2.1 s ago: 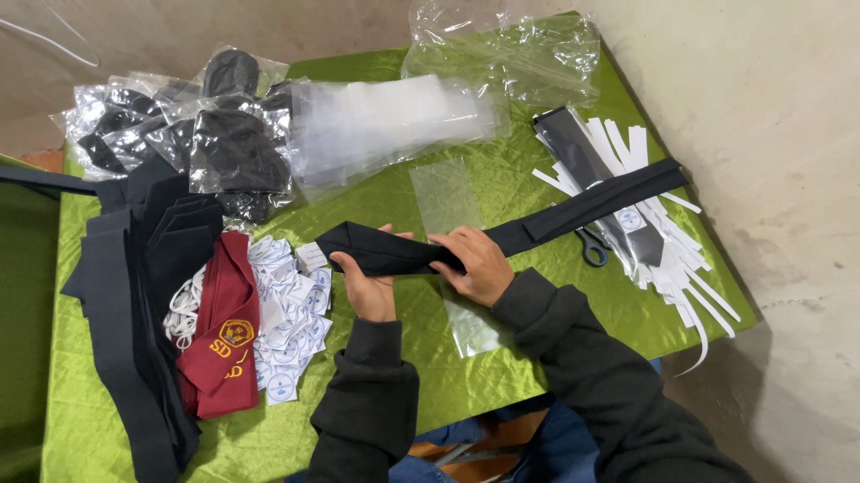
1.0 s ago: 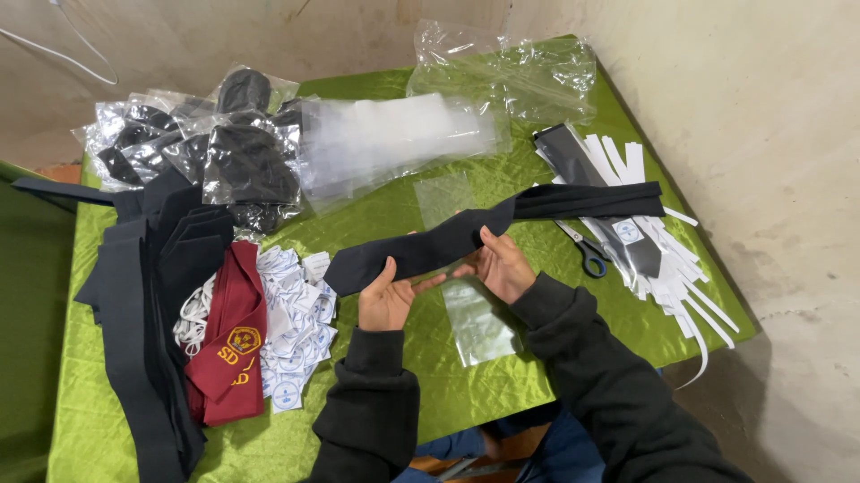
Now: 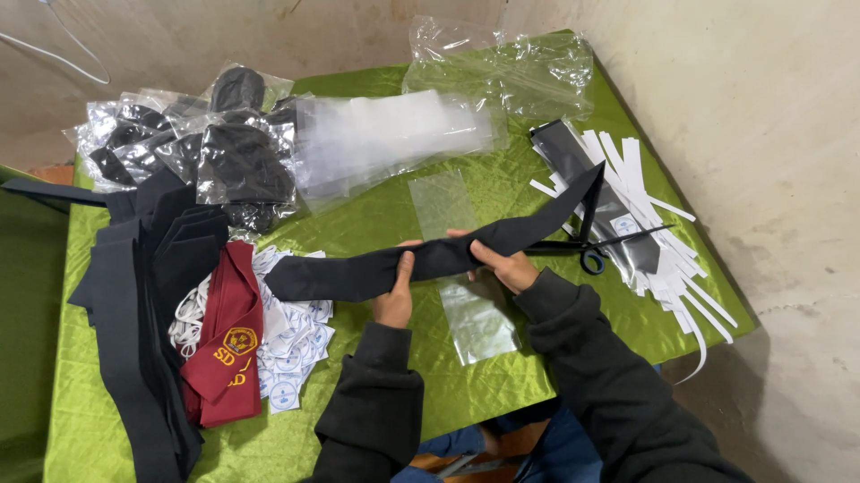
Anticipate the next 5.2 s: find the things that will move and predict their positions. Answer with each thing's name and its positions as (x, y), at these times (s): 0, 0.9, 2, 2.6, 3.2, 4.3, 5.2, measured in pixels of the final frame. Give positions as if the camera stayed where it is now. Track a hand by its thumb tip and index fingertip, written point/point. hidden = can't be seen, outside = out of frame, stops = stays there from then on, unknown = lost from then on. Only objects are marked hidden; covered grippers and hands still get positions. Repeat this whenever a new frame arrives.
black necktie: (484, 243) (508, 234) (530, 246) (494, 229) (455, 258) (403, 274) (530, 271)
left hand: (404, 251)/(412, 237) (409, 256)/(413, 270) (411, 257)/(410, 260) (458, 310)/(431, 296) (412, 275)/(399, 241) (195, 299)/(224, 261) (361, 267)/(332, 251)
right hand: (475, 241)/(456, 229) (597, 180)/(597, 187) (683, 193)/(697, 192) (536, 176)/(637, 126) (452, 269)/(469, 231) (588, 218)/(576, 199) (651, 222)/(644, 190)

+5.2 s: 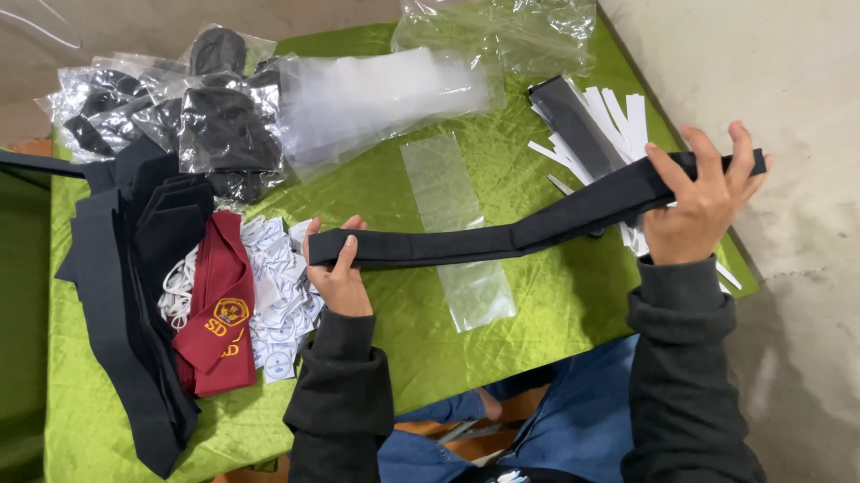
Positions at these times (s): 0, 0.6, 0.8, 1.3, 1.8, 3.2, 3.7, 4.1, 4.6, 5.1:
black necktie: (524, 236) (395, 228) (390, 250) (475, 246) (482, 235) (483, 242) (479, 244) (479, 244) (489, 239) (492, 239)
left hand: (348, 236)/(319, 219) (288, 263)/(316, 219) (296, 254)/(318, 216) (326, 238)/(320, 220) (282, 248)/(297, 250) (271, 255)/(272, 252) (282, 253)/(276, 238) (259, 268)/(287, 237) (248, 276)/(286, 235) (274, 253)/(286, 234)
right hand: (652, 181)/(645, 146) (399, 225)/(355, 231) (429, 251)/(360, 227) (579, 177)/(579, 163) (584, 232)/(563, 196) (613, 188)/(602, 178) (604, 197)/(588, 183) (619, 198)/(595, 187) (427, 265)/(418, 240) (437, 257)/(422, 237)

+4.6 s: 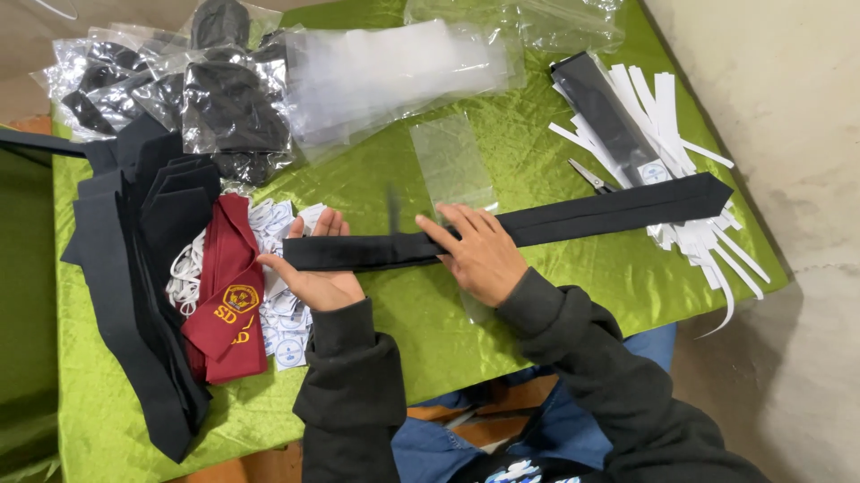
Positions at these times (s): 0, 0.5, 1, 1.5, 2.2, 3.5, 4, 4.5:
black necktie: (511, 228) (513, 228) (511, 230) (516, 235) (547, 237) (422, 244) (434, 238) (450, 213)
left hand: (262, 263)/(299, 221) (288, 239)/(299, 220) (283, 242)/(296, 223) (297, 237)/(312, 216) (340, 227)/(341, 204) (336, 228)/(346, 202) (390, 239)/(354, 201) (398, 260)/(384, 202)
right hand: (445, 253)/(436, 227) (454, 245)/(439, 224) (555, 230)/(565, 193) (690, 200)/(745, 178) (746, 158)/(782, 137) (512, 247)/(536, 236) (549, 213)/(553, 208) (555, 201)/(563, 174)

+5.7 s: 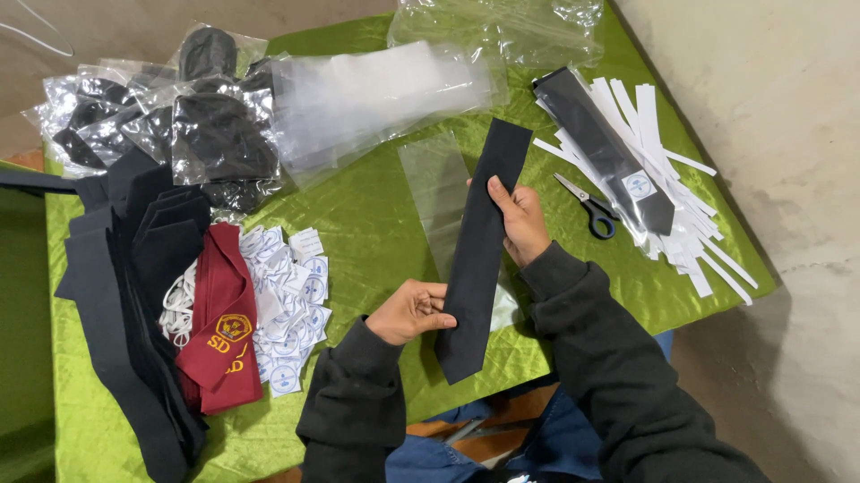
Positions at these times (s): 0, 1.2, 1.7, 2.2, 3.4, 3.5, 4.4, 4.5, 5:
black necktie: (480, 248) (475, 274) (482, 295) (488, 294) (491, 302) (493, 302) (490, 302) (490, 298) (474, 266)
clear plastic sleeve: (446, 228) (438, 233) (438, 232) (439, 219) (444, 222) (443, 221) (412, 200) (414, 198) (407, 182)
left hand: (458, 322)/(475, 295) (450, 267)/(456, 249) (451, 264)/(459, 265) (433, 226)/(442, 221) (426, 191)/(416, 173) (424, 190)/(393, 157) (375, 207)/(362, 191) (392, 222)/(382, 214) (399, 215)/(353, 199)
right hand: (489, 167)/(477, 197) (456, 213)/(464, 228) (462, 204)/(461, 213) (455, 203)/(459, 215) (464, 202)/(464, 204) (465, 204)/(470, 208) (456, 208)/(460, 201) (454, 205)/(459, 198) (453, 173)/(451, 167)

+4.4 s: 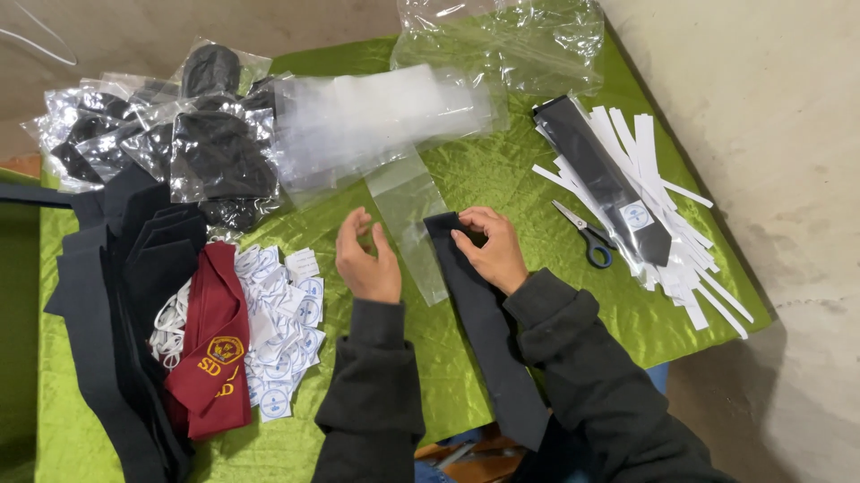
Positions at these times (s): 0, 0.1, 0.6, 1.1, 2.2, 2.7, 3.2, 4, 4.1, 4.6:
black necktie: (486, 326) (486, 322) (471, 289) (471, 305) (477, 331) (478, 328) (481, 345) (481, 327) stops
clear plastic sleeve: (411, 221) (413, 219) (407, 204) (403, 197) (387, 181) (389, 179) (395, 182) (387, 188) (384, 188) (374, 188)
left hand: (374, 227)/(361, 211) (391, 243)/(381, 234) (398, 237)/(352, 220) (402, 238)/(359, 206) (404, 220)/(385, 209) (401, 216)/(380, 209) (404, 217)/(375, 205) (408, 224)/(381, 206) (407, 225)/(381, 205) (398, 229)/(375, 201)
right hand: (455, 231)/(459, 224) (453, 228)/(458, 221) (453, 196)/(451, 190) (445, 214)/(445, 210) (439, 243)/(446, 245) (443, 239)/(453, 246) (437, 255)/(450, 260) (445, 227)/(455, 241) stops

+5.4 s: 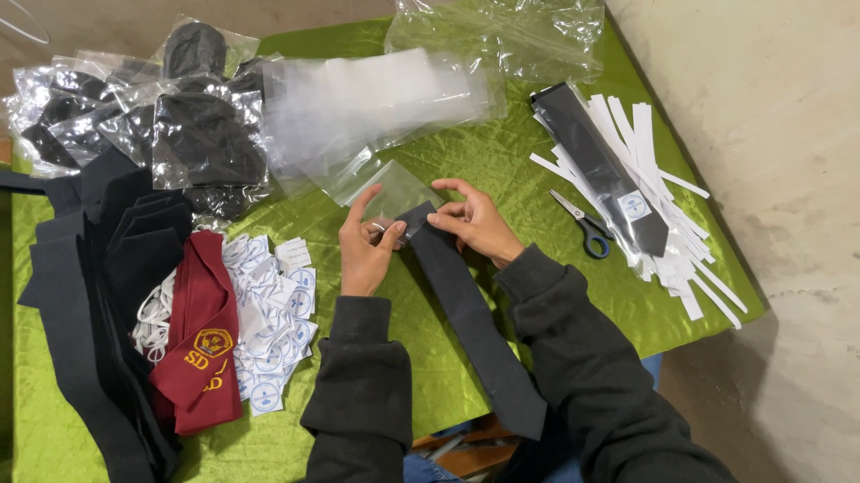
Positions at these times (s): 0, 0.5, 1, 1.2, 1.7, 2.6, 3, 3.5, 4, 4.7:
black necktie: (473, 319) (475, 322) (471, 313) (466, 305) (474, 320) (481, 228) (451, 208) (454, 208) (459, 231) (464, 236)
clear plastic sleeve: (360, 180) (355, 180) (355, 181) (352, 181) (349, 188) (376, 188) (377, 189) (374, 191) (351, 185) (342, 183)
left hand: (402, 221)/(376, 183) (401, 213)/(334, 196) (399, 213)/(315, 196) (398, 212)/(335, 203) (376, 219)/(310, 199) (454, 249)/(421, 185) (444, 238)/(403, 176) (440, 255)/(419, 192) (390, 216)/(338, 176) (363, 202)/(357, 186)
right hand: (432, 218)/(435, 188) (429, 229)/(426, 191) (425, 246)/(420, 191) (426, 242)/(426, 183) (435, 245)/(419, 199) (518, 163)/(518, 161) (458, 195)/(469, 170) (465, 188)/(469, 153) (427, 239)/(435, 214) (459, 225)/(462, 232)

